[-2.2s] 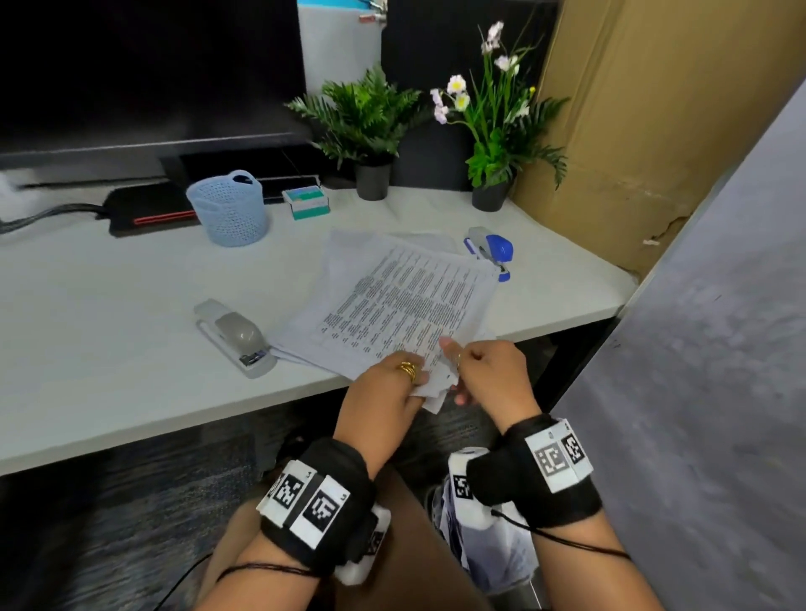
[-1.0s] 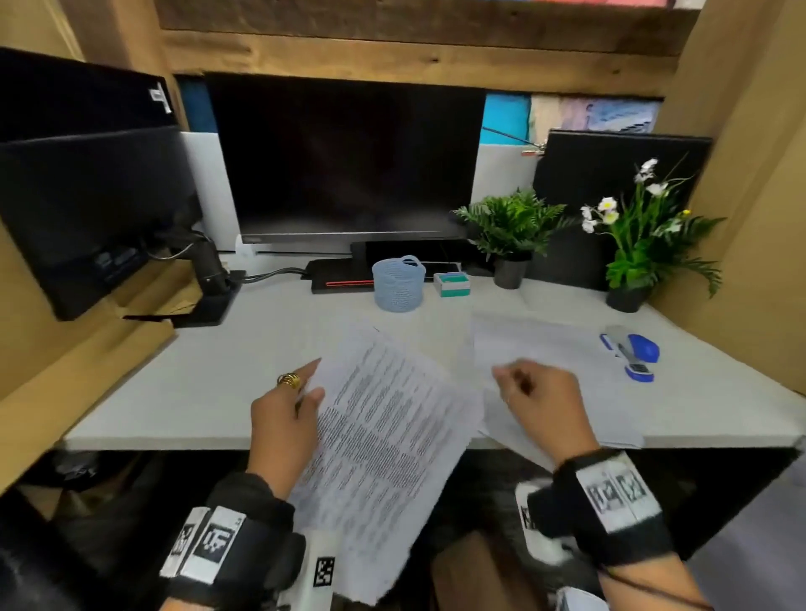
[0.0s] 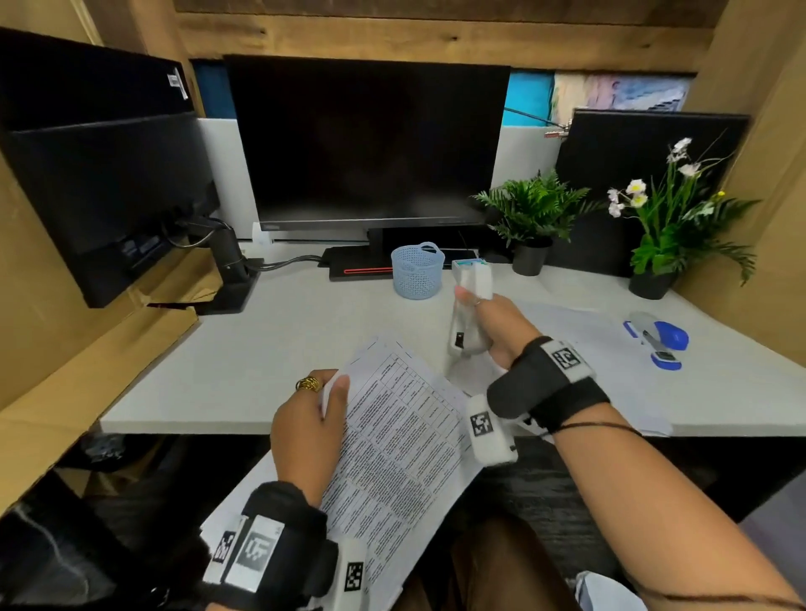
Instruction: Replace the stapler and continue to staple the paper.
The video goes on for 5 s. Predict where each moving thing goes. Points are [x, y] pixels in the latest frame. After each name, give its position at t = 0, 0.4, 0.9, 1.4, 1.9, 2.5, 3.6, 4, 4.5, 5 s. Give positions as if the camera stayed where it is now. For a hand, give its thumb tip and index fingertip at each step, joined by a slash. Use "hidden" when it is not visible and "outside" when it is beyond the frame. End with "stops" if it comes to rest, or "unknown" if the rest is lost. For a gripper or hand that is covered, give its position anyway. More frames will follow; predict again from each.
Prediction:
grey stapler: [470, 306] [518, 316] [499, 336] [472, 348] [483, 351] [446, 361] [421, 373] stops
set of printed paper sheets: [384, 460] [413, 453] [408, 453] [418, 469] [419, 471] [404, 487] [427, 412] [459, 417] [623, 501] [699, 548]
left hand: [340, 377]/[344, 378] [380, 371]/[385, 378] [382, 378]/[390, 383] [433, 392]/[386, 428] [436, 395]/[386, 432] [435, 393]/[416, 410] [455, 405]/[456, 388] [472, 412]/[484, 394] [603, 431]/[621, 427] [682, 561]/[727, 541]
right hand: [451, 292]/[456, 298] [512, 291]/[535, 289] [503, 301]/[501, 306] [473, 308]/[467, 311] [493, 304]/[472, 305] [444, 311]/[433, 318] [482, 379]/[475, 368] [510, 389]/[508, 378] [644, 457]/[636, 461] [744, 516]/[731, 513]

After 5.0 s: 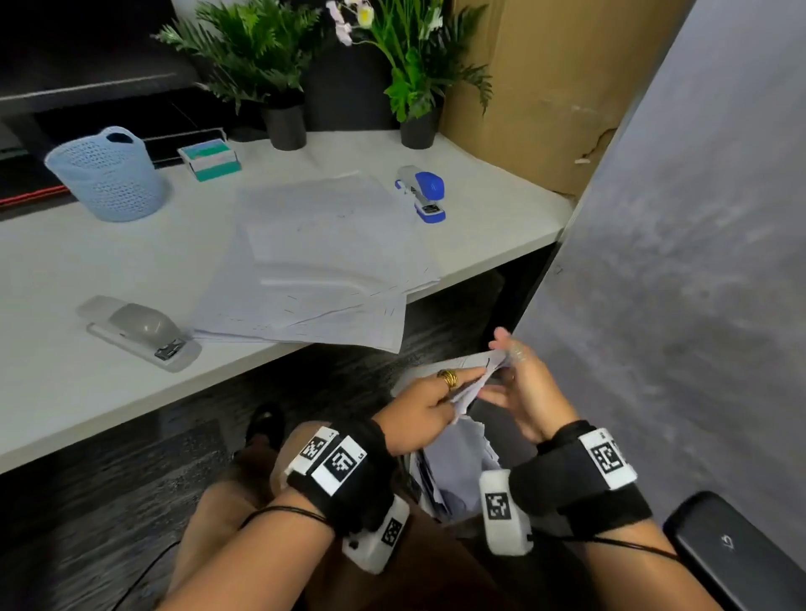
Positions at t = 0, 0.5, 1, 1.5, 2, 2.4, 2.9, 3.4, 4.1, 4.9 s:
grey stapler: [139, 333] [139, 333] [139, 333] [139, 333] [139, 333] [139, 333] [139, 333] [119, 325] [90, 314] [9, 121]
set of printed paper sheets: [463, 384] [488, 401] [436, 441] hidden hidden hidden hidden hidden hidden hidden
set of white paper sheets with small scribbles: [330, 239] [330, 239] [330, 239] [330, 239] [330, 252] [346, 216] [341, 112] [138, 203] outside outside
left hand: [453, 402]/[483, 368] [408, 293]/[424, 270] [401, 289]/[384, 261] [398, 289]/[382, 268] [339, 325]/[366, 285] [336, 338]/[264, 279] [251, 279]/[259, 273] outside outside outside
right hand: [490, 344]/[482, 345] [552, 385]/[541, 366] [457, 426]/[463, 413] [433, 397]/[440, 401] [408, 246]/[408, 274] [440, 255]/[434, 244] [427, 202]/[424, 177] [241, 318]/[203, 282] [26, 347]/[99, 314] outside

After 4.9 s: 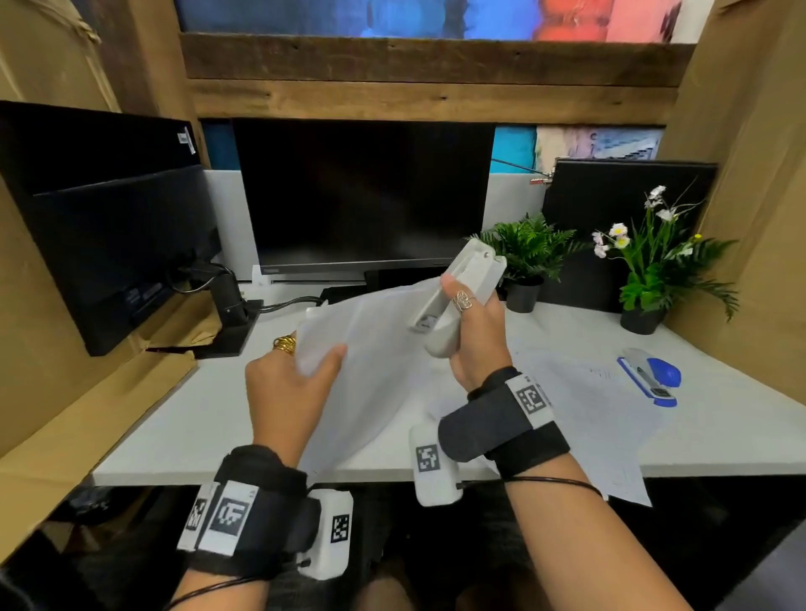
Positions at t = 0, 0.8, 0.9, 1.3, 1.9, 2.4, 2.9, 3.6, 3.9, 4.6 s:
grey stapler: [456, 296] [455, 284] [454, 287] [463, 286] [466, 316] [466, 338] [379, 401] hidden hidden [395, 411]
set of white paper sheets with small scribbles: [371, 365] [406, 377] [405, 379] [408, 381] [378, 381] [299, 360] [319, 357] [421, 349] [493, 324] [600, 466]
left hand: [343, 341]/[317, 369] [404, 344]/[375, 385] [404, 351]/[383, 385] [409, 349]/[393, 374] [327, 337]/[308, 375] [208, 319]/[208, 363] [252, 319]/[248, 362] [429, 385]/[441, 364] [426, 334]/[453, 296] [525, 441]/[531, 416]
right hand: [441, 279]/[452, 268] [449, 251]/[445, 259] [448, 252]/[445, 262] [467, 235]/[455, 252] [459, 299]/[484, 301] [472, 325]/[489, 323] [372, 381]/[389, 373] [451, 335]/[444, 305] [551, 319]/[561, 292] [732, 536]/[707, 505]

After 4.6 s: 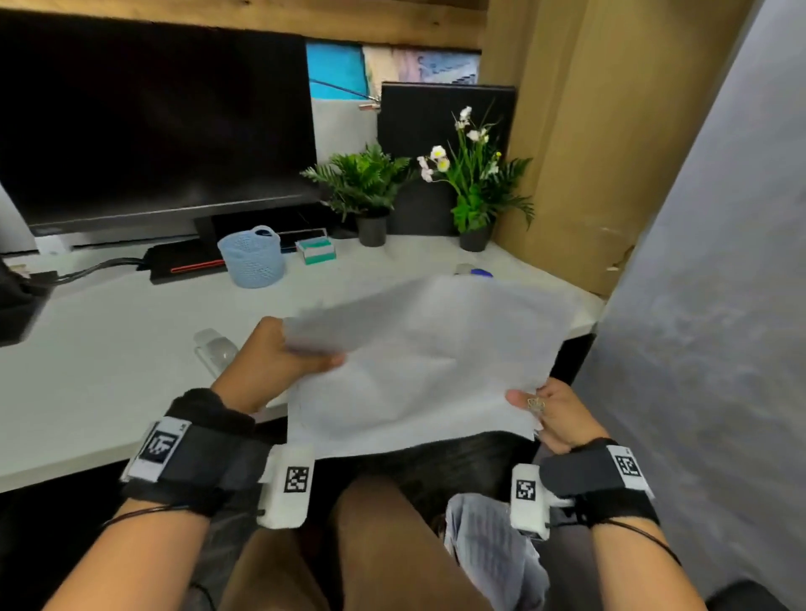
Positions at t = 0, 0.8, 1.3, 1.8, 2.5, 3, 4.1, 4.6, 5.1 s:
set of white paper sheets with small scribbles: [422, 365] [448, 380] [510, 425] [558, 386] [593, 381] [543, 437] [512, 485] [482, 524] [481, 534]
left hand: [340, 358]/[341, 333] [397, 372]/[363, 271] [525, 336]/[514, 300] [518, 343]/[507, 336] [570, 448]/[581, 392] [524, 429]/[523, 383] [480, 391]/[462, 336] [479, 404]/[463, 337] [475, 408]/[464, 337]
right hand: [501, 391]/[498, 375] [542, 391]/[532, 376] [573, 402]/[569, 378] [621, 387]/[616, 368] [631, 371]/[581, 365] [554, 427]/[558, 410] [538, 448]/[534, 446] [494, 492]/[492, 495] [492, 524]/[488, 519]

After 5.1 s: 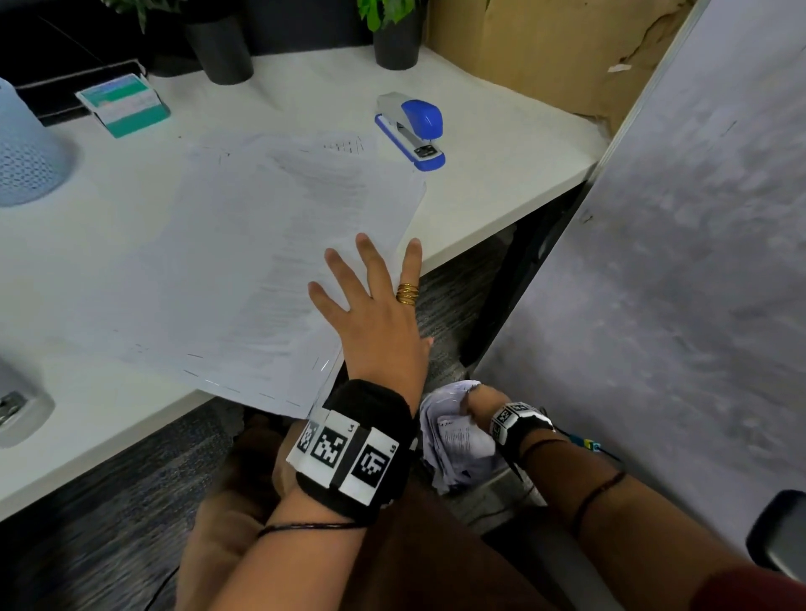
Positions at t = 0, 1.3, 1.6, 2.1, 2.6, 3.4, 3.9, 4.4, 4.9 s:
grey stapler: [18, 403] [18, 403] [18, 403] [30, 372] [42, 340] outside outside outside outside
set of white paper sheets: [246, 265] [244, 246] [260, 257] [125, 307] outside outside outside [17, 472] [17, 476]
left hand: [440, 328]/[410, 233] [222, 347]/[258, 303] [312, 391]/[284, 322] outside outside outside outside outside outside
right hand: [466, 415]/[461, 408] [335, 253]/[339, 256] [365, 271]/[333, 231] [271, 292]/[240, 214] outside outside outside outside outside

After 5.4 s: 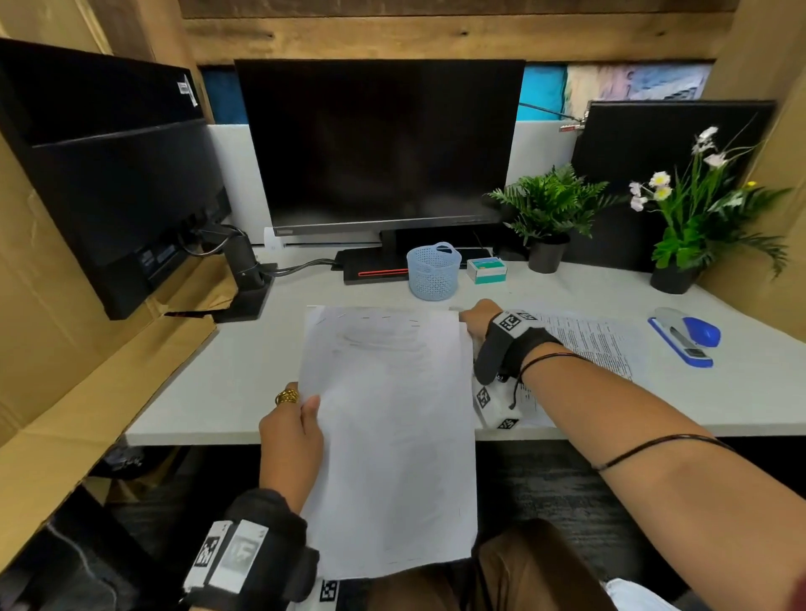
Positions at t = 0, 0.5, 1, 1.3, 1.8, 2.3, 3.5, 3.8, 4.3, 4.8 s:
grey stapler: [453, 294] [452, 318] [452, 338] [452, 338] [452, 338] [452, 338] hidden hidden hidden hidden
set of white paper sheets: [388, 435] [397, 421] [479, 406] [522, 424] [686, 542] [800, 601] [709, 579] [680, 583] outside outside
left hand: [310, 398]/[309, 404] [335, 377]/[284, 330] [460, 376]/[466, 374] [502, 393]/[509, 386] [640, 461]/[664, 462] [787, 544]/[782, 503] outside outside outside [657, 594]/[661, 587]
right hand: [455, 317]/[469, 320] [449, 320]/[442, 311] [539, 379]/[521, 369] [590, 405]/[573, 388] [788, 529]/[744, 469] outside outside/[785, 569] [785, 580]/[734, 561] [754, 593]/[727, 588] outside

